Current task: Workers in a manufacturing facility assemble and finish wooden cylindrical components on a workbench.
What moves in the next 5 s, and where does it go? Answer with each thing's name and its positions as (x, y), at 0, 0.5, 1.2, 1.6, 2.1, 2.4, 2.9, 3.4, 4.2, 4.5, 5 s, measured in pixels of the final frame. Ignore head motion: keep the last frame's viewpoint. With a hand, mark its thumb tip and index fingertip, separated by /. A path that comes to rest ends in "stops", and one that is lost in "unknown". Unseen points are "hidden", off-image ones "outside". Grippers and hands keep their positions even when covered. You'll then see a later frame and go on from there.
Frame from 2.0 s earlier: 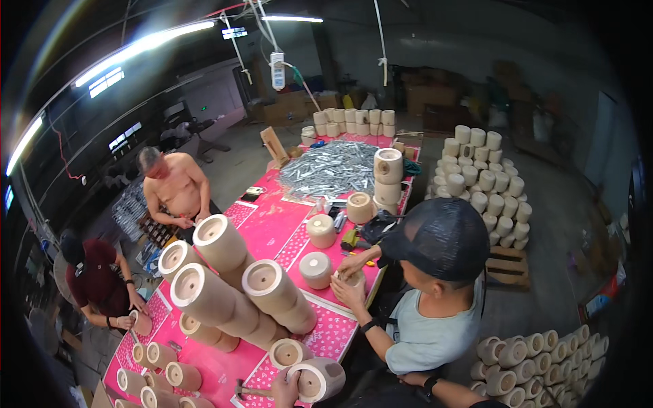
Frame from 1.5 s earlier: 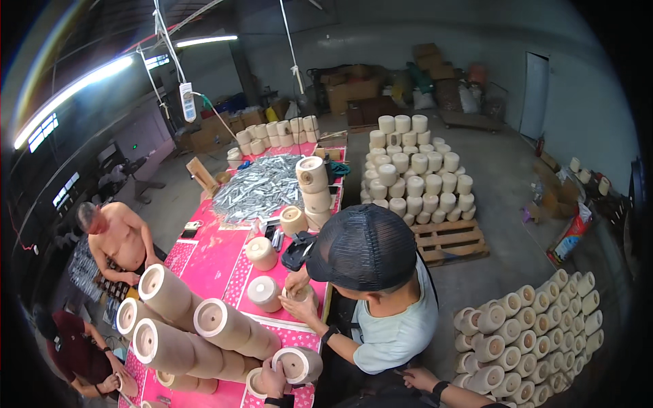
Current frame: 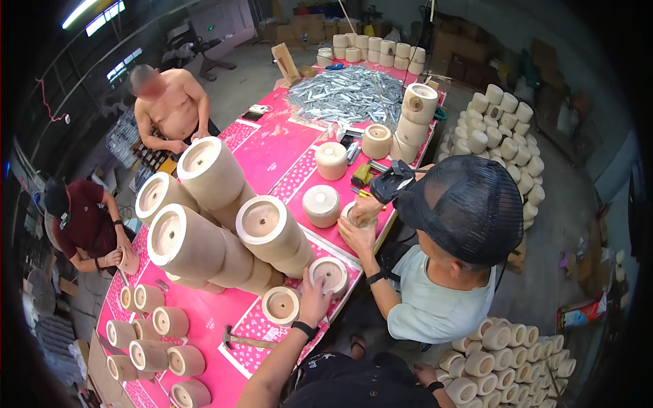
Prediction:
small metal scraper blade: hidden hidden hidden hidden hidden hidden (399, 337) (401, 342) (371, 342) (360, 344) (335, 357)
left hand: (332, 293)/(323, 276) (335, 292)/(328, 274) (334, 293)/(325, 278) (333, 293)/(325, 276) (331, 292)/(324, 275) (335, 296)/(327, 276) (346, 293)/(325, 270) (343, 296)/(332, 274) (317, 328)/(308, 311) (300, 345)/(290, 332) (276, 368)/(266, 357)
right hand: (412, 369)/(412, 365) (416, 370)/(415, 365) (416, 367)/(416, 364) (415, 365)/(416, 361) (411, 356)/(411, 353) (403, 347)/(400, 337) (405, 345)/(403, 336) (406, 350)/(405, 342) (379, 347)/(373, 342) (370, 349)/(365, 344) (345, 363)/(341, 359)

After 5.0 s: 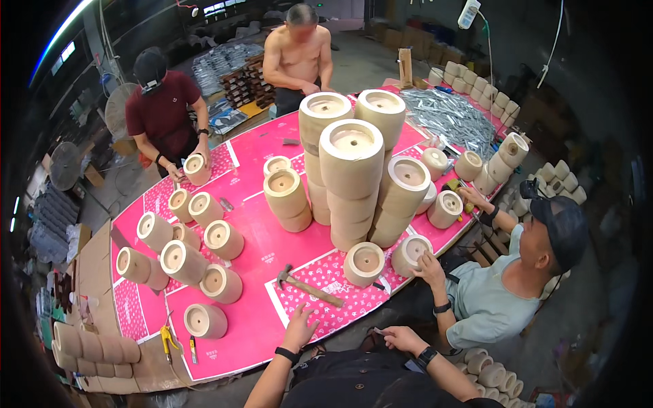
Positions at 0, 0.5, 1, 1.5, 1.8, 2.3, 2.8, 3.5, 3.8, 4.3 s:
wooden cylinder with recessed top: (364, 263) (364, 263) (368, 262) (342, 281) (296, 315) (288, 325) (291, 321) (288, 323) (292, 319) (285, 321)
small metal scraper blade: (379, 330) (376, 339) (397, 325) (380, 294) (314, 306) hidden hidden hidden hidden hidden
left hand: (319, 323)/(313, 310) (326, 309)/(324, 289) (371, 284)/(363, 247) (351, 302)/(335, 266) (312, 333)/(287, 302) (307, 334)/(275, 308) (309, 332)/(278, 307) (308, 329)/(276, 307) (310, 329)/(280, 306) (305, 334)/(272, 312)
right hand: (385, 339)/(381, 335) (381, 347)/(377, 343) (403, 333)/(399, 329) (389, 305)/(384, 294) (338, 304)/(321, 302) (295, 310)/(296, 307) (302, 330)/(303, 328) (301, 316)/(299, 316) (302, 331)/(304, 327) (294, 333)/(294, 331)

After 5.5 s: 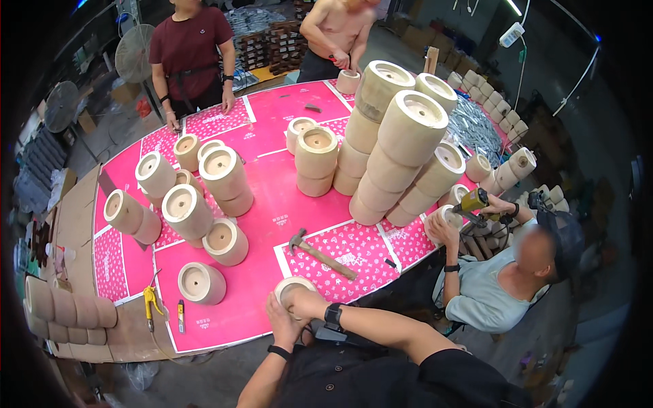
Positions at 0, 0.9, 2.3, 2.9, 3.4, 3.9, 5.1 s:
wooden cylinder with recessed top: (295, 296) (304, 300) (301, 300) (294, 301) (286, 302) (282, 304) (287, 302)
left hand: (311, 318)/(274, 291) (319, 316)/(275, 292) (312, 318)/(276, 289) (303, 318)/(283, 292) (296, 322)/(260, 288) stops
right hand: (290, 310)/(289, 304) (305, 296)/(309, 292) (302, 296)/(295, 289) (299, 311)/(294, 303) (293, 315)/(290, 313) (276, 310)/(276, 307) (283, 308)/(281, 305)

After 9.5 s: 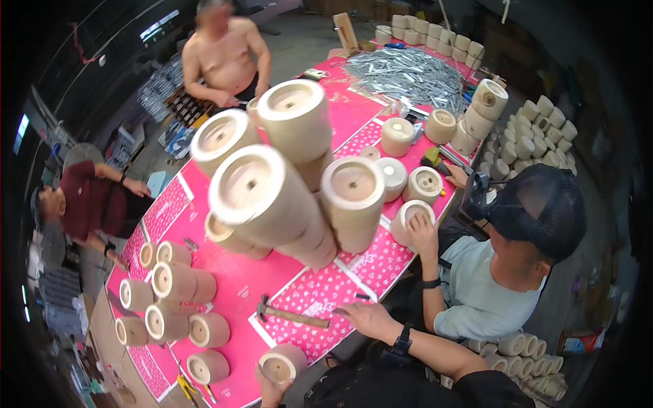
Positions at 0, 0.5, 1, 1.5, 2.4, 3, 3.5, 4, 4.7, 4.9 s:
wooden cylinder with recessed top: (282, 364) (291, 356) (293, 357) (294, 354) (291, 355) (292, 353) (295, 353) (302, 350) stops
small metal scraper blade: (335, 311) (292, 362) hidden hidden hidden hidden (305, 353) (298, 350) (289, 347) (310, 348)
left hand: (295, 383)/(256, 363) (306, 374)/(269, 349) (308, 371)/(270, 352) (309, 369)/(271, 349) (307, 370)/(267, 350) (308, 367)/(268, 350) (305, 368)/(269, 341) (312, 363)/(278, 347) (316, 368)/(277, 346) (317, 368)/(279, 346)
right hand: (347, 316)/(343, 306) (310, 363)/(296, 360) (302, 371)/(306, 366) (286, 366)/(288, 361) (290, 360)/(280, 355) (304, 363)/(310, 360) (306, 351)/(301, 355) (297, 363)/(295, 358) (302, 348)/(290, 345) (320, 354)/(310, 347)

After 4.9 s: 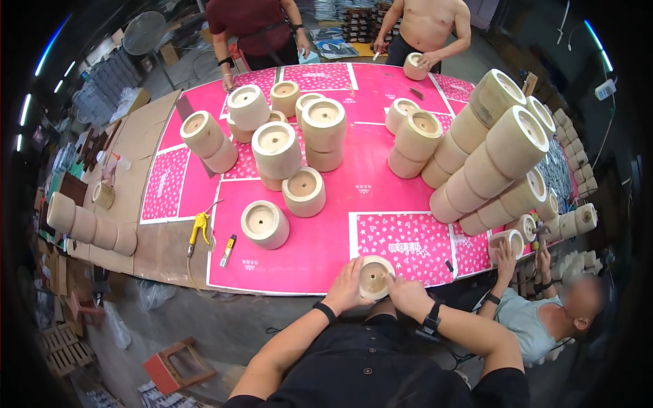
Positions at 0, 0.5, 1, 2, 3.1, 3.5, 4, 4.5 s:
small metal scraper blade: (389, 277) (415, 256) (377, 265) hidden (377, 267) stops
right hand: (393, 289)/(389, 277) (413, 266)/(408, 255) (386, 273)/(378, 265) (379, 280)/(374, 272) (381, 272)/(380, 268) (384, 292)/(384, 291) (380, 287)/(380, 283) (381, 272)/(379, 273)

